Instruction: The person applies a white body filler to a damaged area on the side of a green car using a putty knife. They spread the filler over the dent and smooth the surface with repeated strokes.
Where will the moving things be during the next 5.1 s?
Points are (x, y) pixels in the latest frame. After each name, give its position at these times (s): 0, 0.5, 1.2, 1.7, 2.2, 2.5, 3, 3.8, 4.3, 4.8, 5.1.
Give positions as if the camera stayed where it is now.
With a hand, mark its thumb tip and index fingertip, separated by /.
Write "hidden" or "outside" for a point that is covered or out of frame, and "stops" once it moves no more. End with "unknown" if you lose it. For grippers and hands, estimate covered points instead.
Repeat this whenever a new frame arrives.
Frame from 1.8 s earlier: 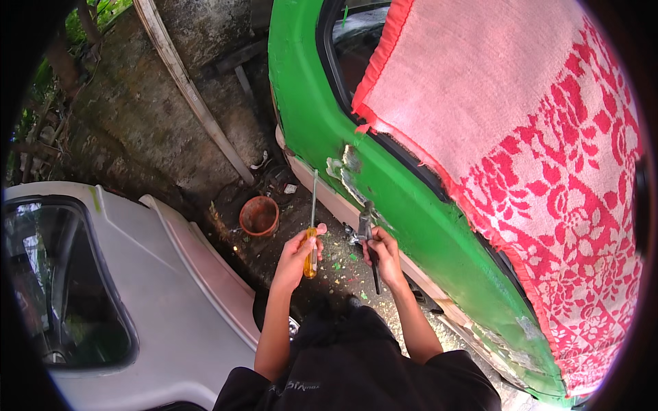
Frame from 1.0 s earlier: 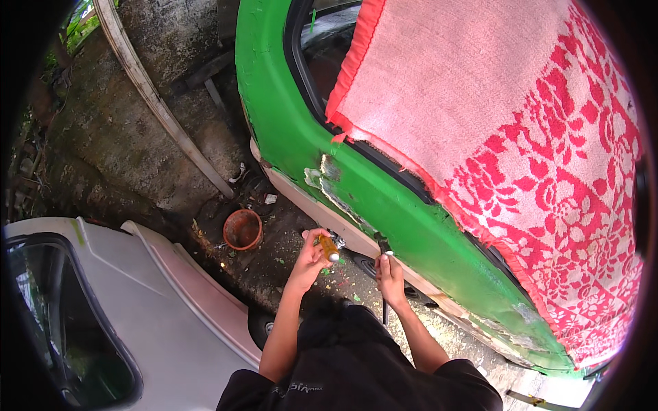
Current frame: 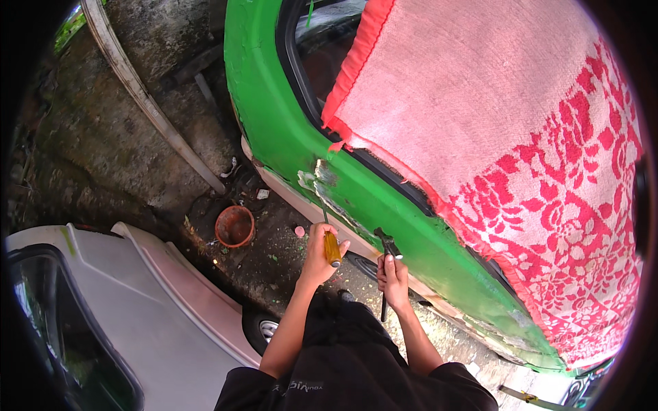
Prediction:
yellow-handled screwdriver: (330, 239) (311, 235) (317, 234) (328, 232) (347, 231) (347, 224) (346, 214) (350, 212) (351, 227) (345, 234) (340, 230)
black-handled metal hammer: (389, 255) (394, 257) (390, 261) (394, 262) (394, 270) (386, 272) (379, 251) (423, 256) (399, 246) (391, 274) (392, 290)
left hand: (346, 243)/(335, 233) (327, 232)/(321, 230) (327, 228)/(322, 228) (336, 232)/(335, 227) (360, 227)/(349, 225) (358, 223)/(348, 218) (355, 216)/(349, 210) (355, 219)/(351, 207) (348, 232)/(354, 220) (353, 234)/(349, 230) (344, 233)/(345, 226)
right hand: (388, 257)/(379, 268) (394, 260)/(385, 271) (390, 263)/(382, 275) (394, 265)/(385, 279) (389, 278)/(384, 282) (385, 280)/(383, 280) (381, 267)/(381, 263) (425, 270)/(405, 272) (404, 251)/(390, 267) (382, 283)/(377, 286) (374, 293)/(372, 291)

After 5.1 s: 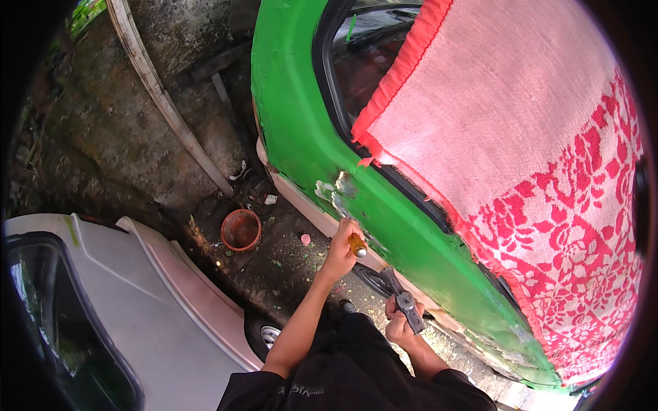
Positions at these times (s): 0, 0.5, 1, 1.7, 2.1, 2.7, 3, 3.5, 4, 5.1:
yellow-handled screwdriver: (355, 241) (350, 233) (364, 246) (361, 241) (361, 237) (366, 235) (366, 234) (365, 234) (367, 229) (362, 238)
black-handled metal hammer: (404, 302) (392, 278) (410, 281) (399, 285) (401, 276) (400, 266) (398, 264) (434, 283) (406, 261) (416, 264)
left hand: (358, 245)/(360, 238) (351, 240)/(353, 232) (362, 248)/(367, 243) (360, 245)/(364, 238) (359, 241)/(364, 234) (361, 242)/(367, 233) (361, 239)/(369, 231) (360, 239)/(367, 230) (364, 236)/(369, 227) (360, 241)/(363, 233)
right hand: (387, 305)/(385, 302) (389, 291)/(385, 293) (407, 288)/(395, 297) (391, 292)/(386, 294) (400, 290)/(394, 292) (396, 285)/(398, 288) (396, 273)/(393, 285) (435, 293)/(414, 290) (409, 270)/(400, 281) (420, 267)/(405, 280)

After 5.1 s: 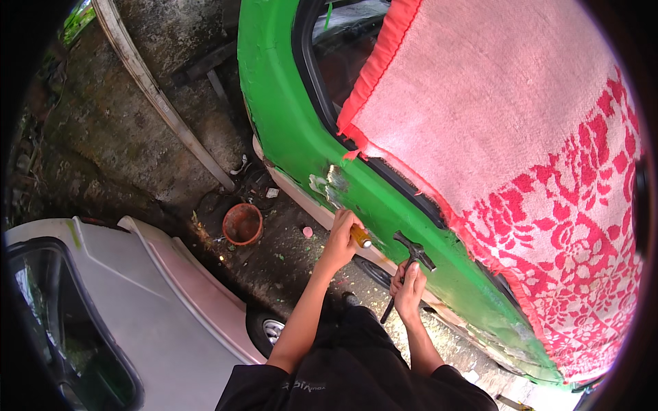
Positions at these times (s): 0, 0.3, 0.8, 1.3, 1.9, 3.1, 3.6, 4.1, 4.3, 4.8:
yellow-handled screwdriver: (357, 232) (321, 244) (353, 251) (355, 244) (359, 238) (350, 234) (354, 227) (356, 222) (355, 222) (359, 217)
black-handled metal hammer: (412, 259) (404, 265) (414, 268) (402, 293) (395, 282) (391, 271) (387, 260) (396, 261) (406, 267) (405, 265)
left hand: (356, 236)/(358, 227) (341, 236)/(328, 240) (367, 236)/(357, 243) (363, 233)/(356, 237) (364, 232)/(357, 232) (358, 224)/(349, 229) (361, 217)/(352, 222) (361, 212)/(352, 219) (361, 212)/(352, 217) (364, 210)/(356, 212)
right hand: (416, 263)/(401, 276) (409, 268)/(395, 283) (419, 272)/(404, 284) (394, 299)/(387, 297) (391, 290)/(382, 292) (388, 278)/(382, 280) (384, 269)/(380, 274) (393, 266)/(381, 273) (400, 270)/(387, 278) (405, 270)/(388, 277)

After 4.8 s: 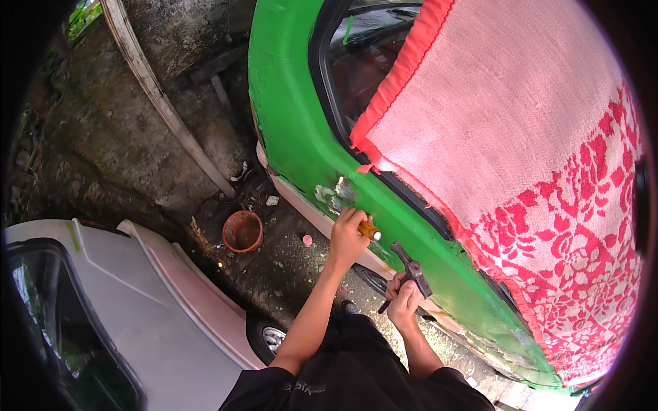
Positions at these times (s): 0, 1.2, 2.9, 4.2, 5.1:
yellow-handled screwdriver: (365, 227) (297, 250) (356, 218) stops
black-handled metal hammer: (410, 274) (410, 263) (404, 247) (413, 245) (394, 241)
left hand: (370, 221)/(362, 223) (311, 241)/(302, 248) (364, 211)/(353, 220) (368, 214)/(357, 220) (365, 218)/(355, 220)
right hand: (411, 279)/(393, 287) (416, 264)/(400, 280) (401, 252)/(395, 270) (406, 252)/(400, 268) (396, 252)/(389, 265)

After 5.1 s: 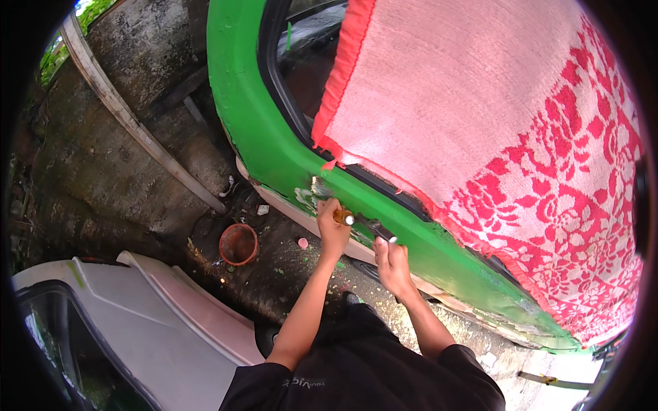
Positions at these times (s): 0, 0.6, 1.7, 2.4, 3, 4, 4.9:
yellow-handled screwdriver: (339, 215) (339, 219) (292, 248) (319, 248) (337, 249) (345, 247) (311, 260)
black-handled metal hammer: (378, 232) (384, 238) (383, 252) (363, 283) (356, 289) (385, 287) (390, 279)
left hand: (349, 214)/(338, 217) (345, 217)/(337, 218) (306, 237)/(301, 245) (329, 232)/(320, 244) (343, 233)/(336, 241) (351, 235)/(342, 241) (325, 252)/(320, 260)
right hand: (382, 243)/(378, 256) (382, 249)/(380, 258) (386, 255)/(378, 274) (363, 290)/(361, 284) (362, 297)/(364, 294) (382, 294)/(379, 287) (389, 284)/(384, 291)

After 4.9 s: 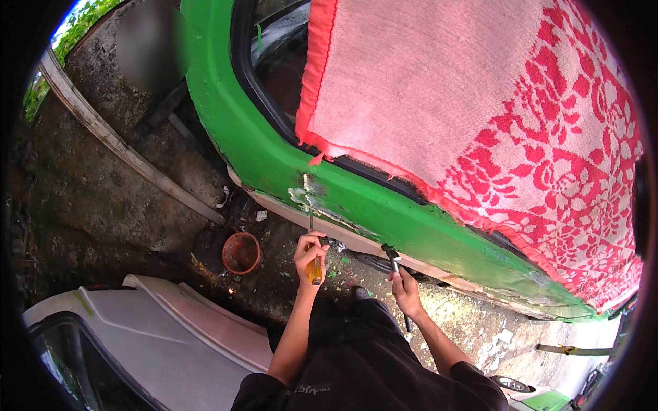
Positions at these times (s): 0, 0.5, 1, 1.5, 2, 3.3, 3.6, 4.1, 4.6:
yellow-handled screwdriver: (313, 257) (315, 254) (309, 250) (310, 254) (321, 258) (340, 248) (341, 247) (339, 247) (328, 244)
black-handled metal hammer: (395, 266) (376, 256) (370, 252) (364, 253) (372, 258) (387, 280) (386, 293) (381, 294) (388, 290)
left hand: (326, 247)/(321, 256) (323, 240)/(320, 249) (317, 241)/(315, 245) (320, 247)/(316, 248) (333, 248)/(325, 251) (346, 231)/(340, 237) (346, 230)/(340, 236) (345, 232)/(337, 238) (337, 230)/(330, 236)
right hand: (394, 272)/(391, 279) (378, 266)/(375, 273) (373, 263)/(369, 272) (368, 263)/(364, 274) (374, 267)/(369, 278) (388, 286)/(387, 281) (384, 296)/(384, 289) (381, 293)/(381, 287) (384, 290)/(383, 283)

